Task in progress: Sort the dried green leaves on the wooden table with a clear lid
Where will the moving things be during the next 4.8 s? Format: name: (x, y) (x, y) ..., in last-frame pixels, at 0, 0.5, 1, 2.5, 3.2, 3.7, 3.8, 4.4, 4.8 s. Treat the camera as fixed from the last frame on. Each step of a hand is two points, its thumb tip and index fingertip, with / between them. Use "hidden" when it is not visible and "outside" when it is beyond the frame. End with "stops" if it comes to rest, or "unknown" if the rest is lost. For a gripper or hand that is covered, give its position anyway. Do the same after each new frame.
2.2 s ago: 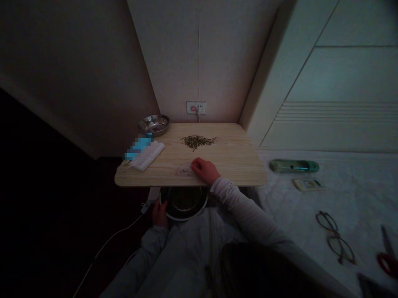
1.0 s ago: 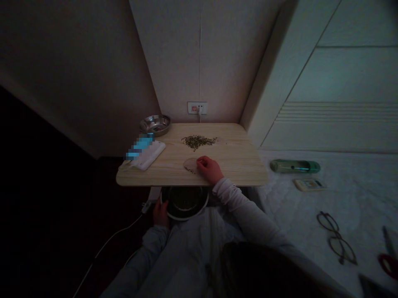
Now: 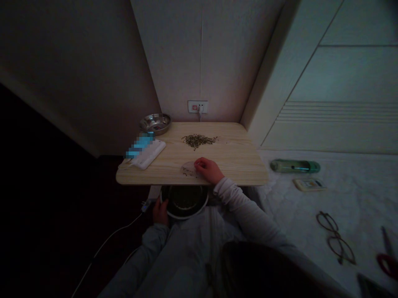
clear round plastic lid: (190, 168) (188, 170) (188, 170) (190, 169) (188, 172) (188, 174) (189, 175) (192, 171) (204, 174)
right hand: (197, 167)/(195, 166) (196, 168)/(195, 167) (196, 168)/(195, 167) (197, 167)/(196, 167) (195, 169)/(195, 169) (195, 171)/(194, 171) (194, 171)/(194, 172) (199, 168)/(197, 168) (213, 171)/(211, 172)

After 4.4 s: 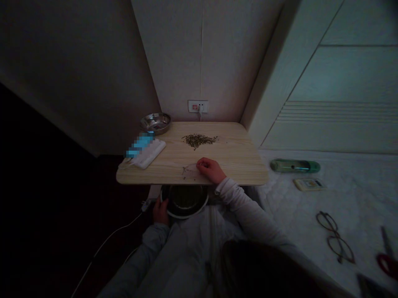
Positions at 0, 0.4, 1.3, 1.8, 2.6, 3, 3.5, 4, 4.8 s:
clear round plastic lid: (192, 171) (204, 173) (200, 176) (193, 172) stops
right hand: (199, 168)/(198, 168) (213, 171)/(212, 171) (208, 173)/(207, 174) (200, 170)/(198, 170) stops

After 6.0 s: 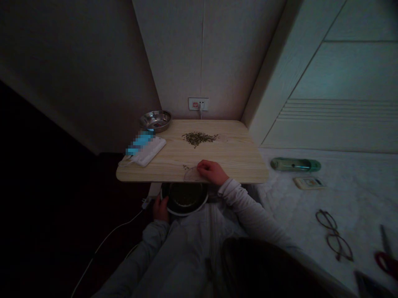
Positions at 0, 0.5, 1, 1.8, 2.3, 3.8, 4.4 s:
clear round plastic lid: (192, 173) (195, 162) (193, 166) (192, 167) (189, 174) (190, 170) (191, 169)
right hand: (199, 170)/(198, 170) (203, 161)/(201, 161) (201, 164)/(199, 163) (199, 166)/(197, 164) (197, 172)/(195, 170) (198, 169)/(196, 167) (198, 168)/(196, 166)

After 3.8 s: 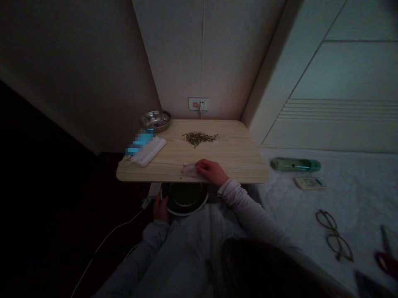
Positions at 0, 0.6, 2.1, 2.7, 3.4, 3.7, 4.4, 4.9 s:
clear round plastic lid: (190, 170) (191, 170) (190, 170) (188, 170) (182, 173) stops
right hand: (198, 169)/(196, 167) (198, 168)/(196, 166) (198, 169)/(196, 167) (196, 167)/(194, 166) (189, 170)/(187, 168) stops

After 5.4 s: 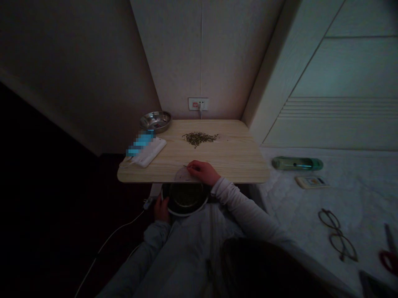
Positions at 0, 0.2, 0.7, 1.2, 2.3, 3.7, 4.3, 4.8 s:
clear round plastic lid: (183, 174) (183, 174) (183, 171) (182, 174) (190, 159) (188, 165) stops
right hand: (190, 170)/(187, 169) (189, 170)/(188, 169) (190, 169)/(189, 168) (190, 170)/(188, 169) (199, 159)/(196, 156) (198, 164)/(194, 161) stops

